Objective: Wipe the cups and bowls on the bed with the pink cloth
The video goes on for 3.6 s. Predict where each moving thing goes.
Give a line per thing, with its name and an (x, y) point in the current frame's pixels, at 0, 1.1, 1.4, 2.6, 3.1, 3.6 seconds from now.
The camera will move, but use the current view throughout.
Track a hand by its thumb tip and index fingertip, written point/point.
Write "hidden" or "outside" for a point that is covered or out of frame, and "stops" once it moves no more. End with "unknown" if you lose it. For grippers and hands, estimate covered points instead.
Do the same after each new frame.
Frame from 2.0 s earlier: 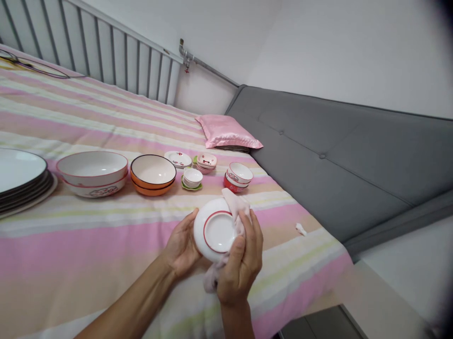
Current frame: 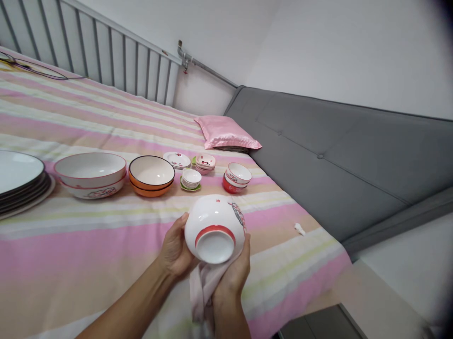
white bowl with red base and floral print: (214, 229) (218, 244) (217, 246) (205, 248) (210, 230) (215, 216)
pale pink cloth: (209, 281) (223, 294) (223, 294) (243, 272) (239, 255) (233, 245)
left hand: (192, 213)/(200, 208) (212, 228)/(219, 230) (217, 233)/(223, 233) (214, 222)/(223, 223) (208, 218)/(216, 217) (195, 211)/(201, 211)
right hand: (248, 234)/(231, 220) (250, 224)/(241, 214) (246, 225)/(238, 213) (216, 229)/(216, 213) (202, 231)/(202, 214) (194, 235)/(187, 220)

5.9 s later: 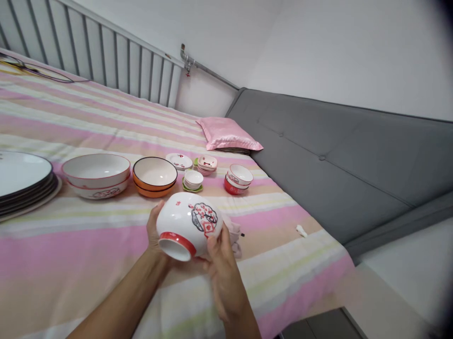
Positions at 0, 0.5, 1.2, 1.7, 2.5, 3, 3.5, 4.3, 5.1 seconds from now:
white bowl with red base and floral print: (188, 225) (209, 224) (215, 222) (215, 220) (205, 215) (200, 217) (216, 222) (206, 218) (194, 218)
left hand: (166, 200)/(181, 200) (191, 201)/(207, 206) (200, 208)/(212, 205) (198, 206)/(214, 207) (185, 203)/(205, 202) (188, 209)/(211, 209) (208, 217)/(213, 210) (186, 204)/(206, 206) (184, 211)/(203, 208)
right hand: (211, 234)/(218, 215) (205, 240)/(232, 213) (224, 232)/(240, 211) (223, 228)/(241, 209) (215, 234)/(245, 206) (204, 238)/(233, 208) (214, 238)/(239, 209) (211, 235)/(240, 209) (216, 231)/(227, 213)

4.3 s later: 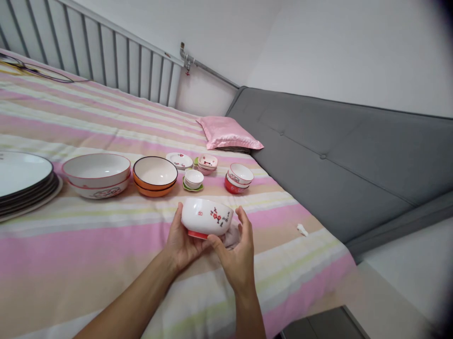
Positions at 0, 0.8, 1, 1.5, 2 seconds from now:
white bowl with red base and floral print: (207, 218) (194, 217) (194, 217) (194, 219) (209, 225)
right hand: (212, 234)/(241, 208) (217, 230)/(228, 212) (218, 230)/(227, 213) (228, 225)/(225, 218) (238, 221)/(214, 236)

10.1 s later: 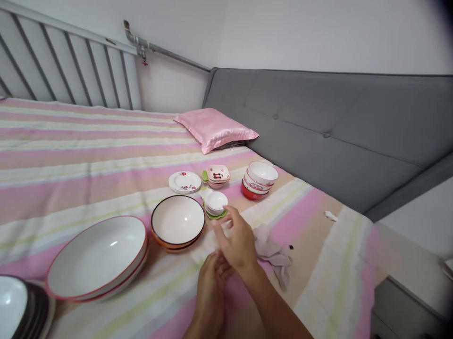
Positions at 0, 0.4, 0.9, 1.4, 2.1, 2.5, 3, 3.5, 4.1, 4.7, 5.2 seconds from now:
pale pink cloth: (271, 252) (271, 252) (271, 252) (264, 247) (241, 251) (243, 255) (239, 256) (241, 259) (243, 263) (242, 252) (268, 246)
orange bowl with white interior: (178, 221) (175, 223) (224, 223) (227, 234) (232, 250) (235, 249) (238, 251) (240, 252) (241, 252) (239, 251) (229, 251)
left hand: (223, 250)/(224, 254) (217, 253)/(221, 256) (199, 245)/(217, 239) unknown
right hand: (216, 223)/(222, 210) (199, 214)/(201, 208) (244, 222)/(240, 218) (262, 239)/(263, 230) (251, 241)/(246, 236) (251, 263)/(242, 240) (239, 266)/(230, 261) unknown

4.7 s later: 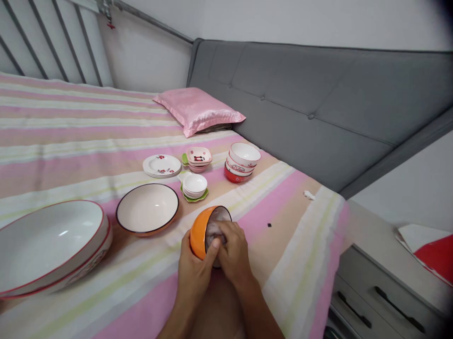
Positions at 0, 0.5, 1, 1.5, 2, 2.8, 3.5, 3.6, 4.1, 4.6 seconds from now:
pale pink cloth: (216, 234) (242, 226) (208, 232) (237, 216) (216, 233) (236, 239) (235, 240) (235, 240) (261, 226) (210, 239)
orange bowl with white interior: (210, 233) (197, 233) (208, 234) (218, 242) (208, 240) (209, 232) (207, 228) (207, 229) (220, 235) hidden
left hand: (215, 235)/(199, 226) (216, 241)/(176, 222) (209, 244)/(203, 226) (211, 257)/(216, 227) (213, 249)/(210, 224) (208, 244)/(177, 222) (206, 239)/(198, 218) (203, 231)/(199, 215) (218, 243)/(223, 227) unknown
right hand: (216, 234)/(210, 227) (255, 225)/(253, 218) (208, 244)/(213, 218) (239, 215)/(235, 206) (211, 246)/(212, 241) (240, 217)/(232, 219) (240, 218)/(232, 222) (240, 217)/(232, 219) (267, 231)/(264, 219) (206, 266)/(195, 253)

